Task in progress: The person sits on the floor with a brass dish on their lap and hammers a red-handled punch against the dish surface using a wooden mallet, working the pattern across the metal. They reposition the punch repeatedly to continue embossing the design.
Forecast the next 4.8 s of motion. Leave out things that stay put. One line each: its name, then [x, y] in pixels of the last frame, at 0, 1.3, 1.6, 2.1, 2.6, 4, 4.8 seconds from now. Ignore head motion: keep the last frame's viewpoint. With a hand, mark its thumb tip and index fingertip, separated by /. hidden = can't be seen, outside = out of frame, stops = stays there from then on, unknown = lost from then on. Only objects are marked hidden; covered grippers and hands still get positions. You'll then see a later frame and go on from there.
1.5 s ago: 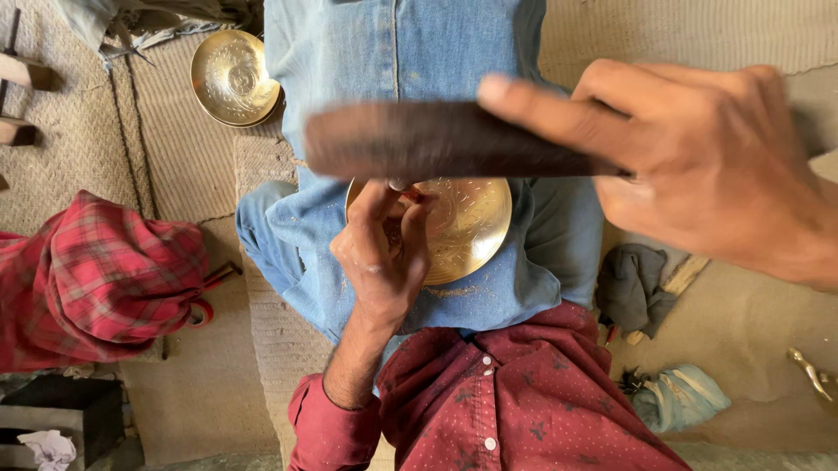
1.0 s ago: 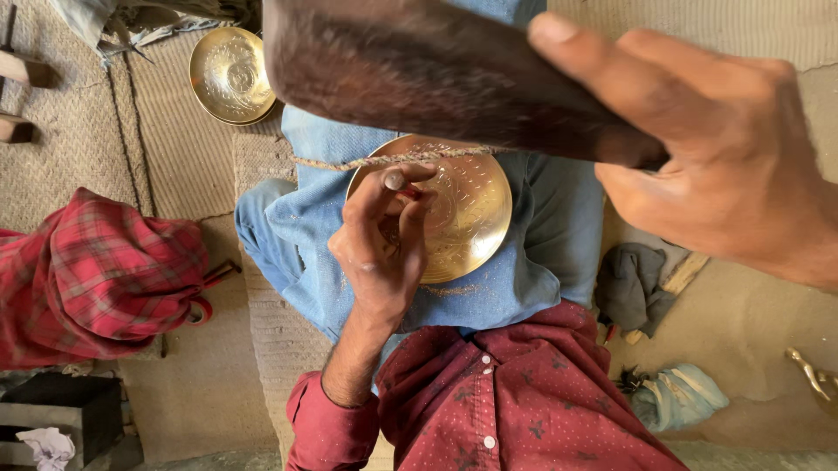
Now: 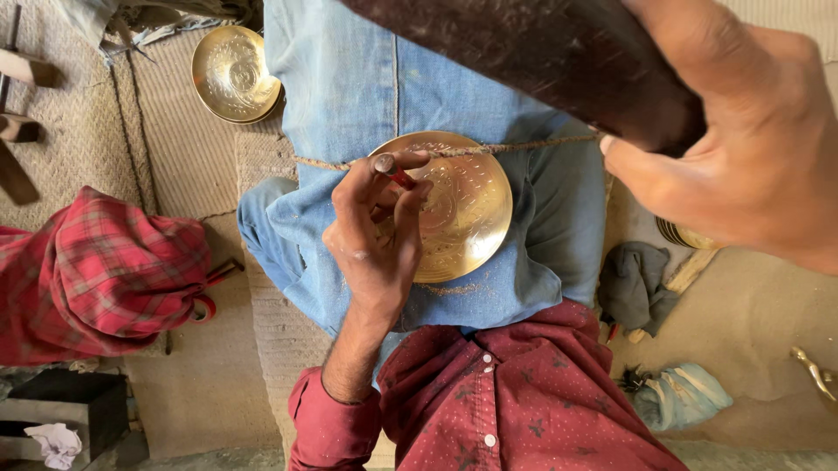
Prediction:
dark wooden mallet: [563, 59] [520, 115] [487, 104] [618, 167] [692, 200] [628, 227] [800, 214]
red-handled metal punch: [398, 175] [404, 174] [395, 179] [454, 191] [496, 222] [505, 226] [508, 218]
left hand: [417, 185]/[380, 165] [418, 183]/[379, 158] [420, 190]/[381, 158] [466, 219]/[449, 169] [481, 237]/[506, 201] [493, 244]/[518, 217] [498, 242]/[522, 205]
right hand: [610, 129]/[529, 41] [615, 127]/[488, 34] [582, 154]/[536, 58] [564, 235]/[599, 211] [613, 263]/[660, 240] [688, 254]/[665, 209] [690, 243]/[777, 192]

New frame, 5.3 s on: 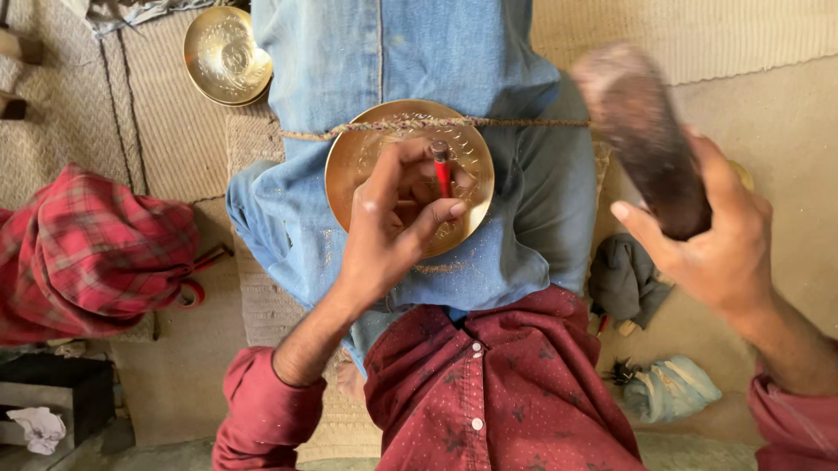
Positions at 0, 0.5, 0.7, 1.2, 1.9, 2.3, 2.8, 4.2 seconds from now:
dark wooden mallet: [652, 150] [718, 100] [555, 141] [541, 127] [565, 97] [565, 94] [554, 112] [563, 87]
right hand: [624, 213]/[688, 134] [626, 162]/[744, 27] [616, 184]/[565, 104] [611, 183]/[553, 88] [621, 173]/[587, 49] [623, 172]/[597, 47] [622, 159]/[577, 71] [623, 159]/[585, 39]

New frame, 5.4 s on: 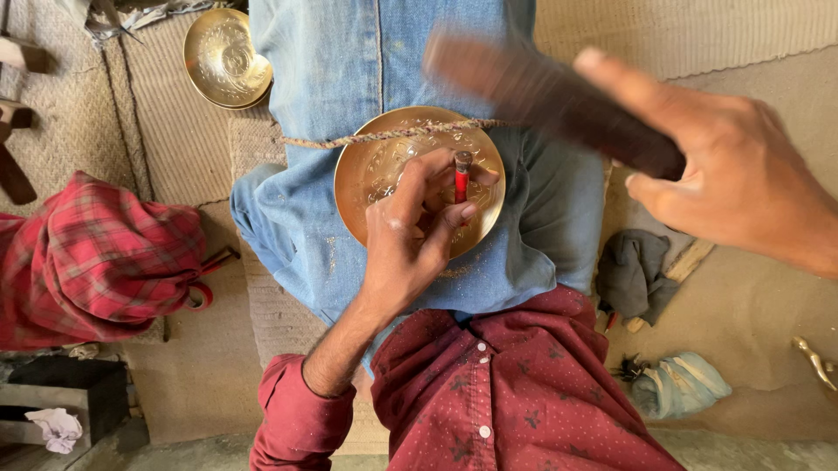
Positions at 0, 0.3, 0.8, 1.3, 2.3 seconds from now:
dark wooden mallet: [563, 105] [586, 84] [662, 156] [684, 147] [688, 191]
red-handled metal punch: [461, 182] [465, 182] [381, 184] [453, 169] [507, 192]
left hand: [469, 206]/[457, 157] [465, 210]/[451, 161] [411, 199]/[371, 167] [461, 198]/[449, 144] [489, 211]/[524, 176]
right hand: [646, 176]/[601, 64] [639, 174]/[579, 81] [560, 190]/[583, 153] [585, 229]/[604, 220] [650, 238]/[687, 200]

